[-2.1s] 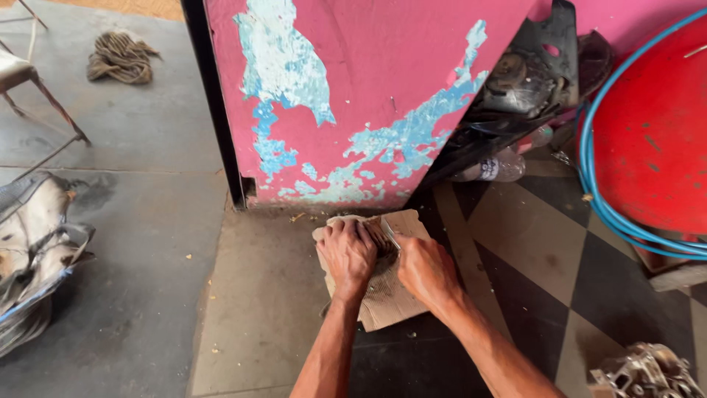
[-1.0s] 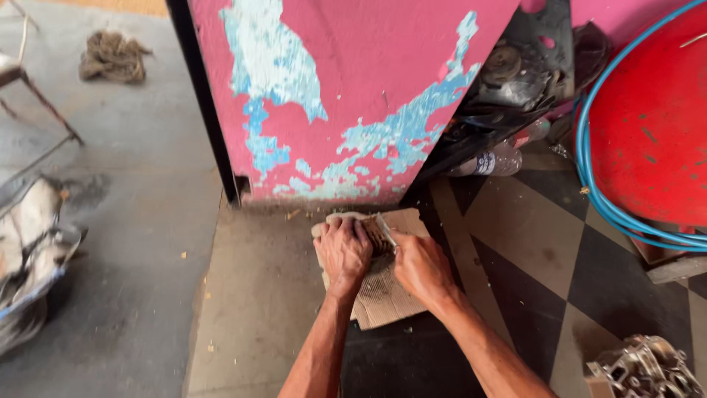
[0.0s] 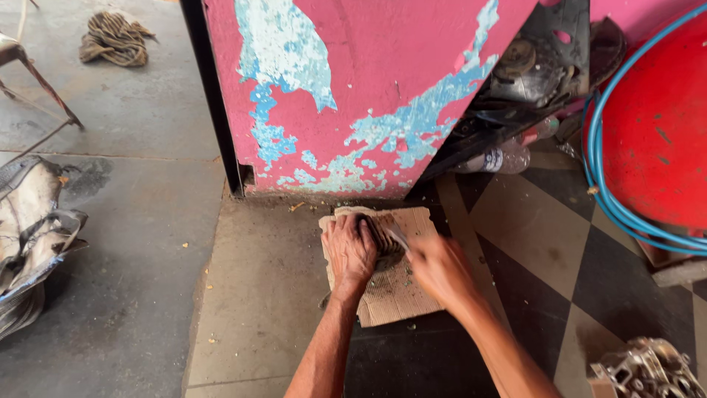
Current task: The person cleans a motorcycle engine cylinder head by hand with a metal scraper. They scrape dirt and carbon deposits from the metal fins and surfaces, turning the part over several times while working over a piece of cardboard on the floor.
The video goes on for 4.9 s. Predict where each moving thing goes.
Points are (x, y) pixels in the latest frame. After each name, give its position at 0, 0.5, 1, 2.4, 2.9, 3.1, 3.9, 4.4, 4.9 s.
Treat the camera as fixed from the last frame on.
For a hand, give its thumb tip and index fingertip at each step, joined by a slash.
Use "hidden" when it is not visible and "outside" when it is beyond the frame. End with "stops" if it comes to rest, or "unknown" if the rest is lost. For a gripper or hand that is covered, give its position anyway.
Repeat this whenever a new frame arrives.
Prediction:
metal scraper: (401, 241) (392, 230) (398, 244) (386, 244) (386, 244) (401, 268) (388, 251) (419, 245) (407, 237)
left hand: (363, 222)/(362, 220) (362, 222)/(360, 221) (362, 222)/(360, 221) (364, 224)/(364, 221) (361, 222)/(360, 219) (365, 225)/(363, 221) (362, 222)/(347, 214) (363, 223)/(352, 218) (364, 221)/(354, 217)
right hand: (415, 254)/(414, 245) (402, 238)/(401, 228) (410, 254)/(409, 242) (407, 269)/(396, 244) (406, 267)/(393, 245) (416, 290)/(406, 263) (406, 278)/(396, 253) (433, 269)/(427, 245) (422, 269)/(411, 243)

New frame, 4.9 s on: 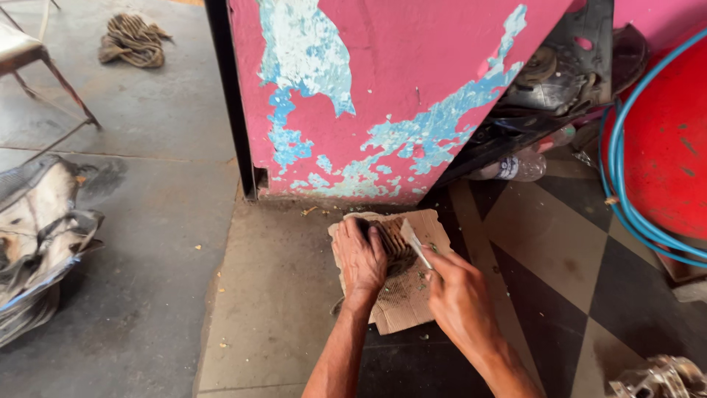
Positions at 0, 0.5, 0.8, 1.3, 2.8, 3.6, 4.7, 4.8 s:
metal scraper: (416, 245) (401, 237) (415, 245) (412, 223) (398, 234) (392, 246) (420, 244) (410, 256)
right hand: (432, 278)/(421, 252) (418, 265)/(409, 244) (431, 268)/(424, 248) (428, 244)/(416, 229) (422, 240)/(411, 229) (411, 259)/(402, 247) (447, 260)/(430, 244) (433, 271)/(415, 257)

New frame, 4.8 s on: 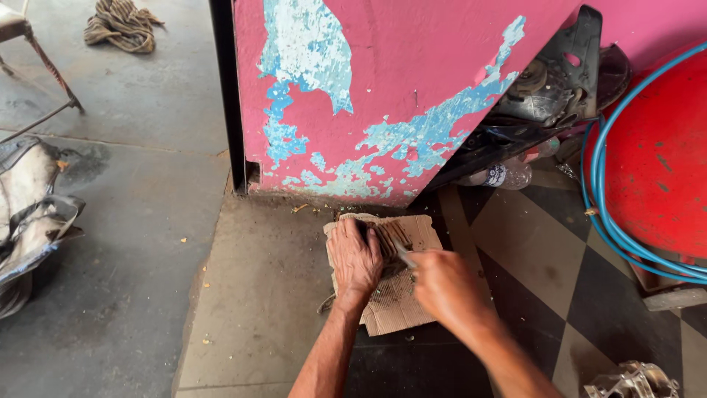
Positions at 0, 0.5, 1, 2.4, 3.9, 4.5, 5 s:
metal scraper: (405, 256) (420, 244) (410, 240) (411, 238) (415, 251) (423, 255) (413, 252)
right hand: (428, 271)/(411, 257) (441, 253)/(427, 238) (422, 254)/(414, 238) (430, 249)/(417, 235) (434, 262)/(427, 250) (450, 281)/(435, 260) (437, 278)/(428, 260)

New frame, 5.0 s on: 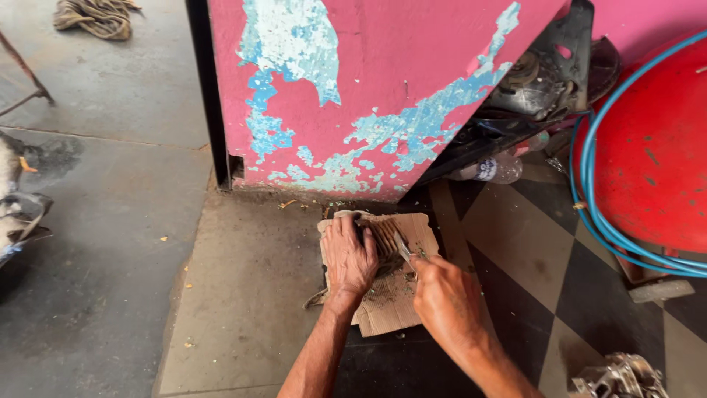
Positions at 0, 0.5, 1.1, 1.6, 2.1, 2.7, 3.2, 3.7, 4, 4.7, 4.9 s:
metal scraper: (404, 250) (405, 238) (408, 247) (404, 243) (397, 235) (415, 212) (412, 249) (408, 238) (399, 221) (414, 242) (410, 243)
right hand: (429, 277)/(419, 258) (424, 234)/(411, 228) (427, 263)/(420, 247) (423, 264)/(417, 247) (416, 256)/(405, 238) (437, 217)/(427, 213) (434, 272)/(424, 253) (427, 242)/(412, 235) (408, 210)/(398, 215) (435, 266)/(429, 247) (442, 273)/(432, 250)

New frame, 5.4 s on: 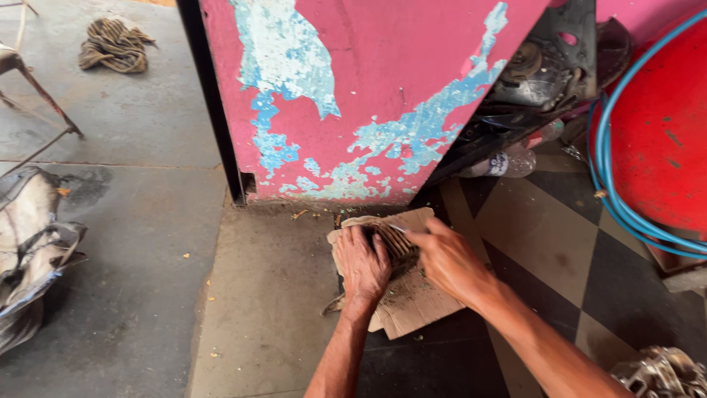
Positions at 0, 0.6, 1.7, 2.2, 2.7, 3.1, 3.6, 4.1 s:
metal scraper: (401, 230) (414, 254) (420, 259) (417, 254) (408, 247) (409, 259) (407, 254) (436, 251)
right hand: (430, 252)/(414, 235) (452, 284)/(431, 258) (443, 281)/(429, 257) (441, 277)/(427, 254) (429, 258)/(419, 240) (433, 287)/(423, 265) (426, 269)/(415, 249) (461, 284)/(446, 263)

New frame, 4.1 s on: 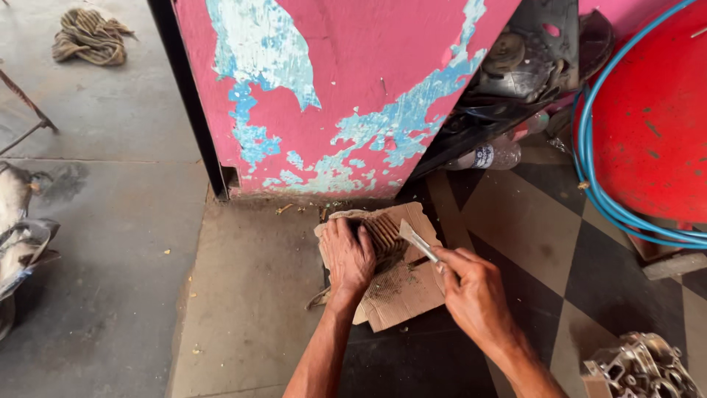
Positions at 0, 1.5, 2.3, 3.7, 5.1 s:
metal scraper: (420, 242) (414, 201) (404, 226) (392, 212) (411, 227)
left hand: (363, 227)/(350, 226) (362, 227)/(351, 226) (361, 228)/(352, 227) (362, 226)/(353, 225) (400, 250)/(355, 214)
right hand: (444, 274)/(430, 254) (443, 202)/(432, 199) (421, 225)/(410, 221) (410, 201)/(394, 200) (428, 238)/(423, 226)

